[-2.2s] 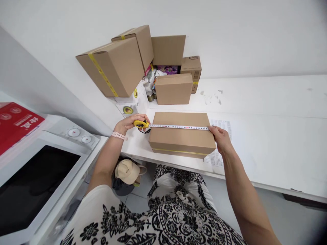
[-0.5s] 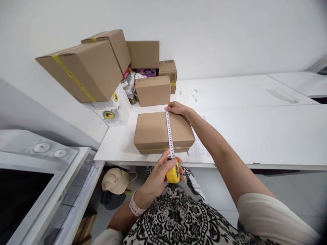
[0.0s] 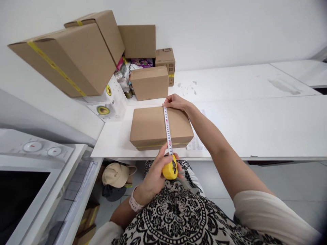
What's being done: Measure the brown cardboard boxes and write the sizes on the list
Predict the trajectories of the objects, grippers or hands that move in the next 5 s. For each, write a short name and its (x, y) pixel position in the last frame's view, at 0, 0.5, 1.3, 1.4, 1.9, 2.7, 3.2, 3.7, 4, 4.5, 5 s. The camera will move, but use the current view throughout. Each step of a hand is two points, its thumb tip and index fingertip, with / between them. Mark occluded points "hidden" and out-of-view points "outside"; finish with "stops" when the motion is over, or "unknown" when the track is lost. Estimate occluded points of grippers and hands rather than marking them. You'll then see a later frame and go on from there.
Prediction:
brown cardboard box with yellow tape: (161, 127) (161, 127) (161, 127) (161, 127) (161, 127) (161, 127) (161, 127) (161, 127) (161, 128) (161, 119) (159, 117)
yellow tape measure: (170, 168) (169, 165) (169, 165) (169, 165) (169, 165) (167, 164) (165, 179) (127, 171) (131, 166) (119, 153) (152, 148)
left hand: (172, 156)/(172, 141) (170, 152)/(170, 139) (170, 152)/(170, 139) (170, 152)/(170, 139) (170, 152)/(170, 139) (170, 152)/(170, 140) (170, 161)/(167, 164) (126, 158)/(123, 163) (131, 152)/(127, 157) (119, 135)/(120, 139) (160, 133)/(157, 135)
right hand: (161, 106)/(166, 106) (161, 106)/(167, 106) (161, 106)/(167, 106) (161, 106)/(167, 106) (162, 106)/(167, 106) (163, 102)/(168, 102) (184, 109)/(186, 107) (199, 138)/(195, 135) (188, 145)/(187, 136) (189, 118)/(190, 112) (187, 99)/(183, 95)

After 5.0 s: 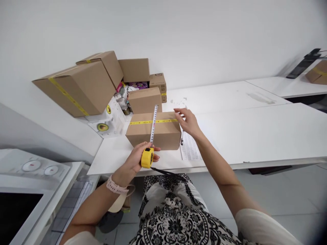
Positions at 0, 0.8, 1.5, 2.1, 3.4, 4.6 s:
yellow tape measure: (147, 158) (151, 149) (154, 153) (154, 153) (178, 188) (193, 158)
black and clear pen: (182, 139) (182, 139) (182, 139) (182, 139) (182, 139) (213, 135)
left hand: (154, 143)/(152, 146) (154, 139)/(155, 139) (156, 140)/(158, 136) (157, 140)/(158, 136) (189, 171)/(190, 179) (198, 149)/(202, 141)
right hand: (175, 114)/(172, 110) (157, 112)/(159, 114) (157, 113)/(160, 114) (157, 113)/(160, 114) (193, 149)/(192, 153) (204, 128)/(202, 131)

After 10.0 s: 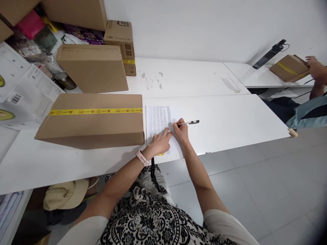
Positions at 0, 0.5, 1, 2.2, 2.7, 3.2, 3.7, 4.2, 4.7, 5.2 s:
brown cardboard box with yellow tape: (93, 120) (93, 120) (93, 120) (93, 120) (93, 120) (93, 120) (104, 137) (103, 117) (103, 132) (99, 134)
yellow tape measure: (160, 154) (160, 154) (160, 154) (109, 210) (43, 216) (26, 184) outside outside (9, 163) (22, 186)
black and clear pen: (186, 123) (187, 123) (186, 123) (147, 160) stops
left hand: (166, 143)/(172, 134) (166, 144)/(173, 134) (166, 143)/(172, 134) (115, 178)/(116, 155) (78, 179)/(77, 183) unknown
right hand: (174, 124)/(177, 127) (174, 124)/(177, 126) (174, 124)/(177, 127) (108, 196)/(116, 193) (152, 153)/(154, 153) (147, 136)/(148, 137) (149, 122)/(153, 128) unknown

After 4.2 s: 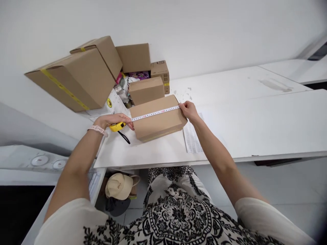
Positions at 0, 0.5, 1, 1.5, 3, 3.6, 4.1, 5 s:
brown cardboard box with yellow tape: (158, 118) (158, 128) (158, 128) (158, 130) (148, 136) stops
yellow tape measure: (118, 127) (119, 140) (124, 152) (130, 163) (153, 175) (151, 176) (152, 183) (150, 174)
left hand: (133, 125)/(133, 128) (135, 132)/(136, 140) (138, 138)/(140, 145) (143, 146)/(144, 151) (152, 149)/(155, 156) (149, 153)/(151, 158) (152, 159)/(155, 161) (151, 153)/(151, 150)

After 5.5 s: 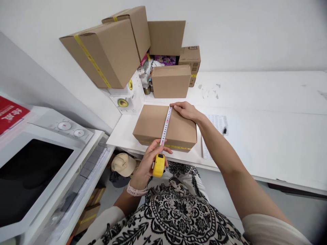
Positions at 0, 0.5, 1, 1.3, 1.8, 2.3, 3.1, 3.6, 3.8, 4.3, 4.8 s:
brown cardboard box with yellow tape: (166, 127) (166, 127) (166, 127) (170, 131) (169, 129) (171, 132) stops
yellow tape measure: (159, 165) (159, 165) (135, 159) (124, 160) (140, 183) (173, 181) (180, 176) (180, 176) (180, 176) (181, 192) (187, 184)
left hand: (166, 145)/(165, 143) (167, 145)/(165, 142) (134, 144)/(130, 145) (131, 140)/(128, 137) (153, 152)/(153, 150) (183, 156)/(179, 150) (184, 151)/(179, 148) (185, 151)/(180, 148) (185, 151)/(179, 148) (195, 164)/(191, 162) (193, 165)/(195, 171)
right hand: (174, 107)/(170, 106) (173, 107)/(169, 105) (204, 138)/(196, 133) (198, 150)/(204, 131) (201, 127)/(200, 117) (180, 109)/(174, 107) (178, 100)/(174, 110) (178, 100)/(173, 110) (178, 100)/(174, 110) (214, 105)/(214, 101) (223, 178)/(227, 174)

